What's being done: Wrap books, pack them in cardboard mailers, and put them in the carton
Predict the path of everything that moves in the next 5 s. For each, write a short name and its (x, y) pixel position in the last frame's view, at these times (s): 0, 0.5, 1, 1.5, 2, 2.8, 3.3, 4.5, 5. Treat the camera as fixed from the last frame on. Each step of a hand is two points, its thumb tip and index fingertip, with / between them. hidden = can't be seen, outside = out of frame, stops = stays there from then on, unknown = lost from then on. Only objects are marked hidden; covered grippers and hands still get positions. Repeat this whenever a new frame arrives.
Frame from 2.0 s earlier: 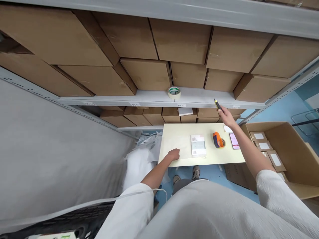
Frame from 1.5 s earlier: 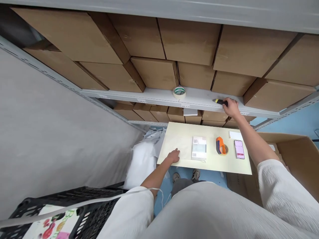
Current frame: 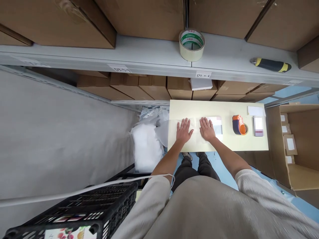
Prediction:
book in translucent wrap: (214, 126) (214, 126) (214, 126) (214, 126) (214, 126) (214, 126) (213, 128) (201, 129) (196, 129)
translucent white foam sheet: (173, 131) (172, 130) (170, 132) (146, 135) (138, 139) (138, 145) stops
left hand: (193, 129)/(190, 119) (187, 129)/(187, 119) (179, 136)/(181, 133) (150, 145)/(147, 137) (142, 152)/(137, 145) (194, 134)/(198, 128) (209, 135)/(211, 131) (194, 127)/(195, 129) (189, 130)/(188, 127)
right hand: (200, 128)/(199, 119) (200, 129)/(198, 120) (188, 134)/(186, 133) (164, 140)/(160, 138) (157, 143)/(153, 141) (207, 132)/(204, 128) (219, 133)/(218, 128) (208, 129)/(206, 129) (204, 133)/(204, 131)

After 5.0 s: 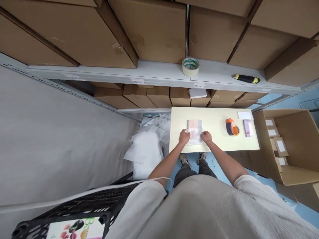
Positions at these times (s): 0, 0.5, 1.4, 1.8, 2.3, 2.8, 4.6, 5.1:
book in translucent wrap: (194, 131) (186, 124) (179, 120) (182, 119) stops
left hand: (188, 133)/(187, 130) (180, 131)/(180, 126) (178, 134)/(179, 128) (178, 140)/(178, 134) (176, 173)/(172, 164) outside outside outside
right hand: (202, 135)/(201, 134) (192, 127)/(192, 127) (190, 125)/(189, 123) (189, 133)/(187, 132) (183, 157)/(181, 156) outside outside outside

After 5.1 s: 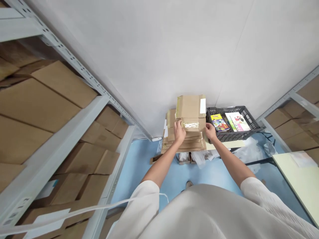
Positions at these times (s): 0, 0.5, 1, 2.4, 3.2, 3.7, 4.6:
cardboard mailer box with white label: (191, 113) (234, 117) (301, 152) (318, 184) (308, 180) (310, 181) outside
left hand: (181, 129)/(182, 121) (220, 126)/(224, 121) (281, 151)/(289, 149) (301, 173)/(306, 174) (295, 178)/(294, 175) (295, 174)/(297, 171) (306, 164)/(306, 159)
right hand: (205, 128)/(203, 124) (244, 137)/(243, 133) (305, 177)/(304, 173) outside outside outside outside

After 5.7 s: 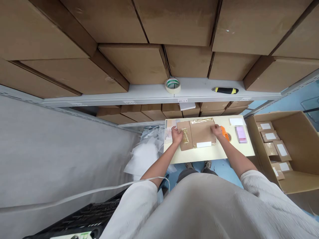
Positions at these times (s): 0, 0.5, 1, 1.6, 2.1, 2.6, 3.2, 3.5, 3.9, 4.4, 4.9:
cardboard mailer box with white label: (196, 133) (200, 126) (201, 132) (199, 134) (198, 135) (198, 135) (200, 134) (202, 135) stops
left hand: (182, 131)/(176, 126) (182, 121)/(179, 119) (185, 124)/(184, 120) (184, 125)/(185, 122) (187, 130)/(187, 129) (185, 129)/(189, 127) (191, 134)/(190, 126) (193, 136)/(192, 128) (196, 137)/(194, 128) (201, 142)/(204, 137) (201, 142)/(204, 137)
right hand: (211, 127)/(212, 126) (222, 123)/(216, 122) (220, 128)/(215, 129) (215, 132)/(215, 134) (213, 132)/(213, 133) (214, 137)/(214, 128) (212, 132)/(212, 128) (213, 133)/(214, 130) (214, 134)/(216, 130) (214, 134)/(214, 132) (220, 140)/(220, 137)

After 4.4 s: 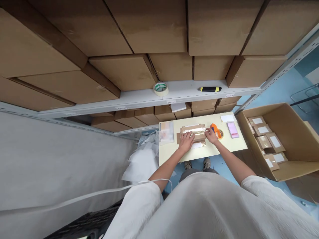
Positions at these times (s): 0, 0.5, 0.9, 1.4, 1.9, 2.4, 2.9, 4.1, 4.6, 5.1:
orange and blue tape dispenser: (216, 131) (219, 130) (219, 127) (196, 131) (195, 131) (199, 130) (201, 131) (191, 132) (197, 129) (199, 128)
left hand: (194, 140)/(196, 135) (194, 140)/(196, 135) (194, 140)/(196, 135) (190, 139)/(193, 134) (184, 129)/(186, 127) (188, 127)/(187, 126) (194, 127)/(192, 125) (180, 130)/(174, 126) (171, 135)/(166, 132) unknown
right hand: (206, 131)/(206, 130) (213, 137)/(213, 135) (218, 130)/(217, 130) (204, 126)/(203, 127) (201, 128)/(203, 129) (204, 136)/(204, 128) (208, 135)/(206, 128) (203, 134)/(201, 128) (209, 131)/(208, 126) (213, 130)/(211, 125)

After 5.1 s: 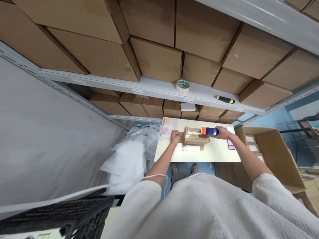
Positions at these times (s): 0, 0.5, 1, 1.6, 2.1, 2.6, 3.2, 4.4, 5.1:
orange and blue tape dispenser: (210, 131) (209, 133) (210, 133) (216, 135) (225, 137) (216, 137) (212, 135) (218, 135) (219, 138)
right hand: (217, 138)/(215, 133) (216, 139)/(215, 133) (216, 139)/(214, 134) (223, 141)/(220, 137) (232, 142)/(230, 138) (222, 140)/(218, 135) (216, 139)/(213, 135) (218, 139)/(218, 138) (202, 134)/(206, 128)

